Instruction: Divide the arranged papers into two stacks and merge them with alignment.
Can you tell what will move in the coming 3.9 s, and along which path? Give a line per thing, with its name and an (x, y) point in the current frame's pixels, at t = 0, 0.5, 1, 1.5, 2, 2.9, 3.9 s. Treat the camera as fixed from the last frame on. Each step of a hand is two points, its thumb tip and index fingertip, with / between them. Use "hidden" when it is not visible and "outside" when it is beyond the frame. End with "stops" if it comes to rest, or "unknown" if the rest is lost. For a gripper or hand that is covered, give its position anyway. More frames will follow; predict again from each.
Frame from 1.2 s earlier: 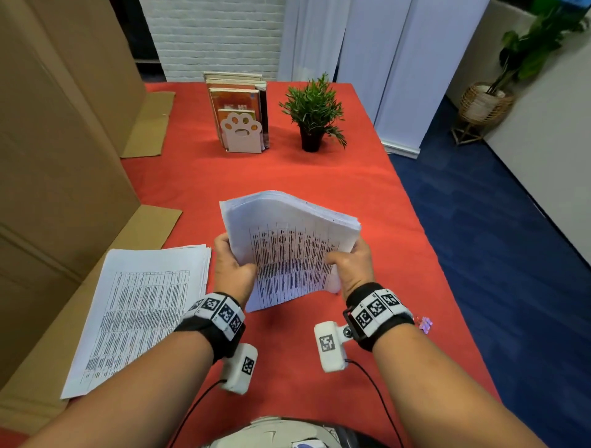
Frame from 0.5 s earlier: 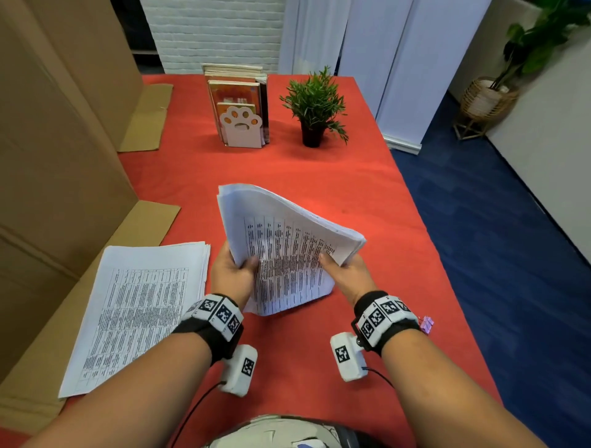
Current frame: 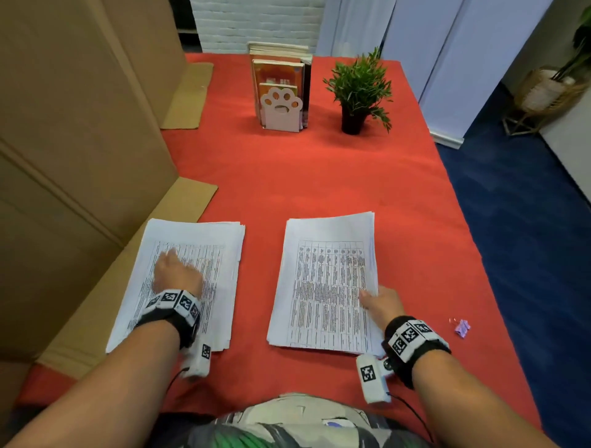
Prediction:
stack of printed papers: (327, 283) (324, 288) (345, 293) (330, 292) (335, 225) (328, 230) (326, 234)
stack of printed papers: (183, 282) (194, 289) (272, 272) hidden hidden hidden hidden
left hand: (187, 268)/(170, 251) (163, 301)/(153, 292) (242, 278)/(240, 260) (296, 276)/(281, 267) (281, 240)/(280, 219) (306, 221)/(286, 187) (294, 213)/(291, 209)
right hand: (362, 293)/(359, 290) (357, 296)/(357, 292) (361, 290)/(373, 276) (373, 293)/(376, 288) (374, 252)/(374, 226) (400, 221)/(388, 184) (381, 196)/(383, 184)

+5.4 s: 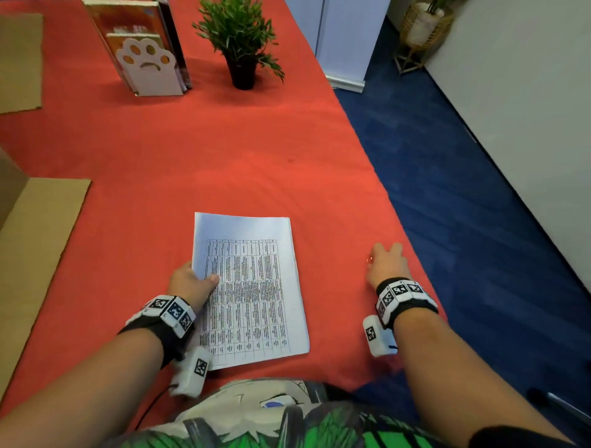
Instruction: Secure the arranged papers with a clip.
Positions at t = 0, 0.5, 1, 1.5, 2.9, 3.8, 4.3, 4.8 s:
stack of printed papers: (248, 288) (249, 286) (248, 289) (240, 291) (229, 275) (172, 209) (256, 205) (279, 163)
purple binder clip: hidden (287, 258) (269, 247) (246, 204) (238, 196) (121, 141) (218, 153) (263, 122)
left hand: (217, 277)/(208, 269) (217, 276)/(210, 269) (216, 277)/(209, 271) (211, 276)/(206, 275) (198, 262)/(194, 257) (144, 219)/(132, 217) (199, 229)/(175, 210) (199, 294)/(170, 251)
right hand: (376, 264)/(376, 257) (295, 255)/(292, 262) (276, 239)/(274, 239) (254, 197)/(252, 195) (242, 212)/(244, 213) (260, 229)/(255, 221) (315, 233)/(310, 223) (318, 200)/(314, 201)

